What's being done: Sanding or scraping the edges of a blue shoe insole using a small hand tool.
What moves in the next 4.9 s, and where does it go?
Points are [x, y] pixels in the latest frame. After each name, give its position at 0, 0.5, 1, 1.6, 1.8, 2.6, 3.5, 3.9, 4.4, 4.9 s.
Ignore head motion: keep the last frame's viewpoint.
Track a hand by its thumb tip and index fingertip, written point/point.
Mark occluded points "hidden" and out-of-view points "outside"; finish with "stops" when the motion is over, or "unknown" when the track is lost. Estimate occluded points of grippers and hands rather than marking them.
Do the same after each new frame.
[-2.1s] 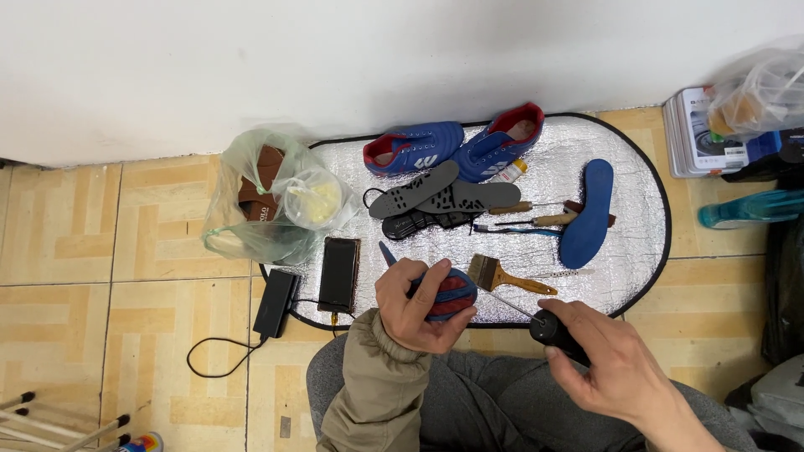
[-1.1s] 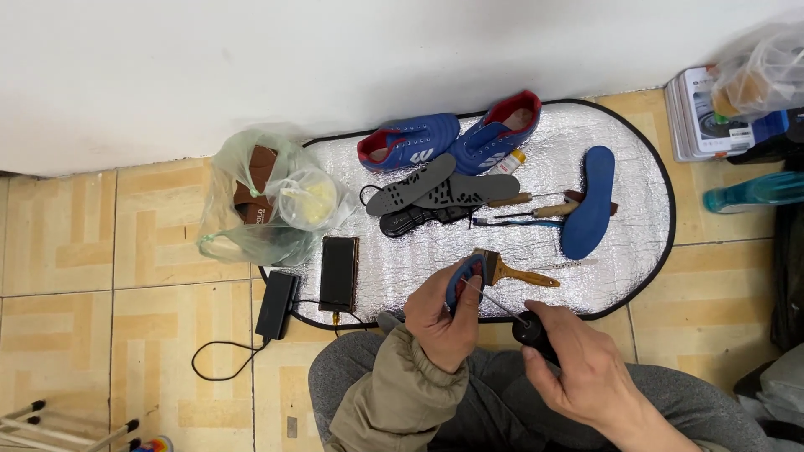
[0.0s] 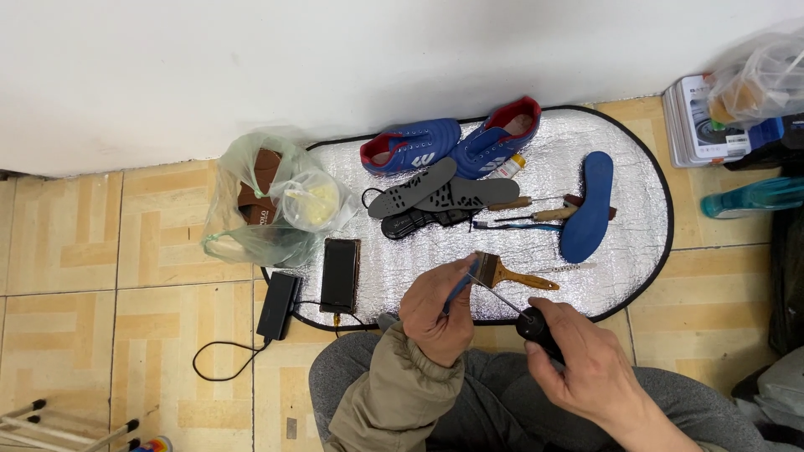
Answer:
blue insole with red heel pad: [459, 286] [458, 284] [461, 283] [465, 280] [465, 278] [462, 276] [462, 274] [464, 277] [469, 355] outside
black rotary tool with thin metal shaft: [536, 328] [538, 327] [540, 327] [533, 337] [535, 334] [534, 335] [532, 338] [541, 333] [574, 392] outside
left hand: [472, 281]/[470, 269] [454, 286]/[466, 273] [454, 286]/[469, 276] [456, 289]/[471, 276] [454, 286]/[469, 276] [454, 280]/[466, 276] [454, 280]/[466, 278] [455, 279]/[470, 280] [472, 348]/[462, 325] outside
right hand: [535, 345]/[534, 300] [537, 344]/[535, 301] [539, 344]/[537, 299] [533, 355]/[529, 310] [533, 353]/[532, 308] [534, 354]/[530, 309] [532, 358]/[528, 313] [539, 352]/[536, 305] [570, 413]/[568, 361] outside

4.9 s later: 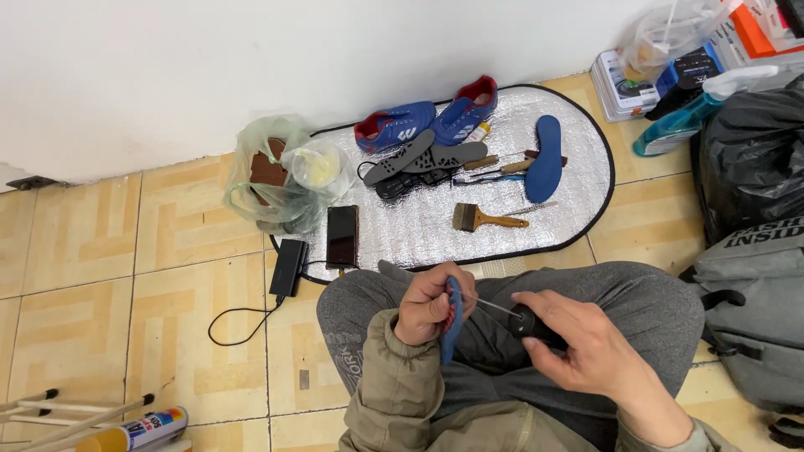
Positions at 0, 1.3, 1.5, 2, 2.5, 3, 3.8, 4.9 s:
blue insole with red heel pad: [451, 319] [462, 298] [454, 281] [454, 275] [472, 280] [479, 285] [479, 281] [472, 259]
black rotary tool with thin metal shaft: [528, 323] [528, 293] [517, 283] [515, 273] [530, 266] [544, 273] [544, 272] [554, 263]
left hand: [449, 300]/[467, 294] [457, 266]/[470, 272] [449, 251]/[460, 260] [447, 248]/[460, 256] [460, 248]/[467, 257] [467, 250]/[477, 261] [469, 245]/[479, 254] [481, 240]/[484, 245]
right hand: [529, 343]/[516, 297] [529, 310]/[518, 272] [518, 299]/[508, 265] [516, 289]/[508, 255] [530, 282]/[521, 243] [545, 290]/[536, 253] [543, 286]/[532, 250] [556, 271]/[539, 244]

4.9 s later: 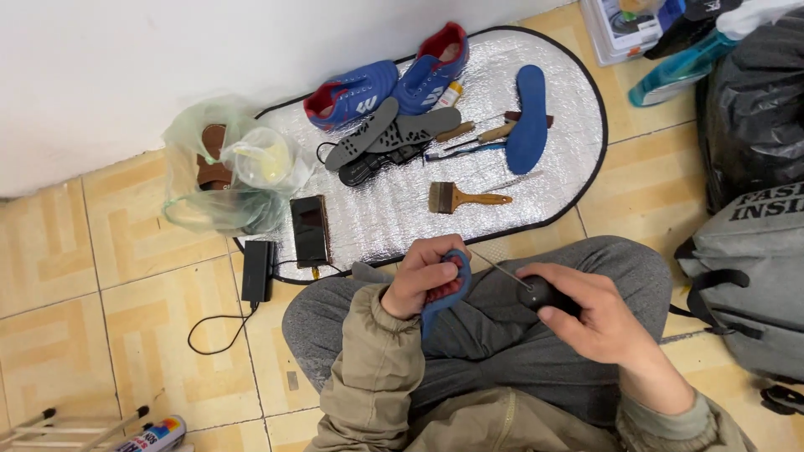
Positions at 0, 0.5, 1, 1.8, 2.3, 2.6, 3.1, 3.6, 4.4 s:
blue insole with red heel pad: [446, 291] [441, 299] [437, 301] [449, 259] [432, 252] [431, 254] [432, 253] [428, 250] [417, 243]
black rotary tool with thin metal shaft: [540, 294] [544, 305] [533, 310] [558, 275] [498, 289] [495, 292] [493, 302] [493, 304] [482, 309]
left hand: [455, 269]/[459, 271] [450, 290]/[454, 293] [440, 295]/[453, 294] [461, 272]/[457, 246] [445, 250]/[437, 236] [438, 253]/[433, 247] [430, 262]/[432, 248] [428, 260]/[430, 253] [429, 253]/[429, 254]
right hand: [544, 304]/[522, 271] [554, 326]/[530, 284] [539, 330]/[518, 289] [560, 291]/[555, 248] [498, 306]/[494, 265] [497, 308]/[491, 267] [493, 318]/[487, 276] [496, 321]/[486, 278] [485, 326]/[476, 284]

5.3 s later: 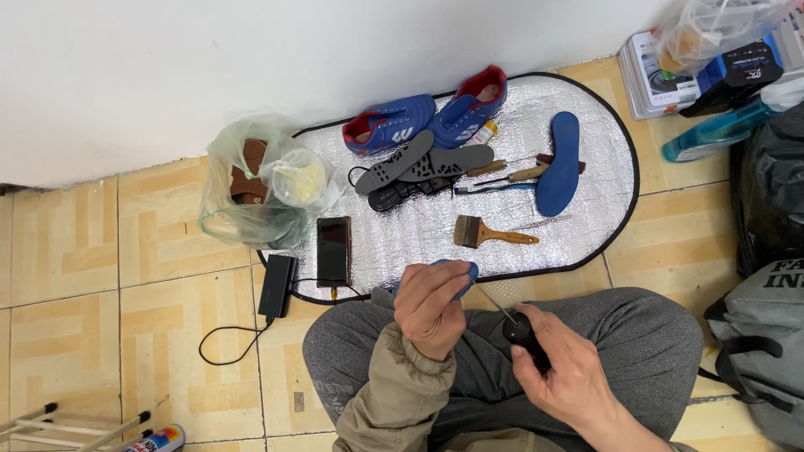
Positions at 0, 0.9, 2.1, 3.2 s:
blue insole with red heel pad: [461, 272] [460, 272] [468, 282] [475, 263]
black rotary tool with thin metal shaft: [520, 333] [513, 345] [535, 297] [557, 303]
left hand: [458, 285]/[470, 281] [461, 283]/[470, 281] [470, 289]/[509, 304] [507, 291]/[500, 256]
right hand: [521, 349]/[517, 307] [513, 360]/[509, 320] [506, 298]/[506, 288] [525, 311]/[535, 295]

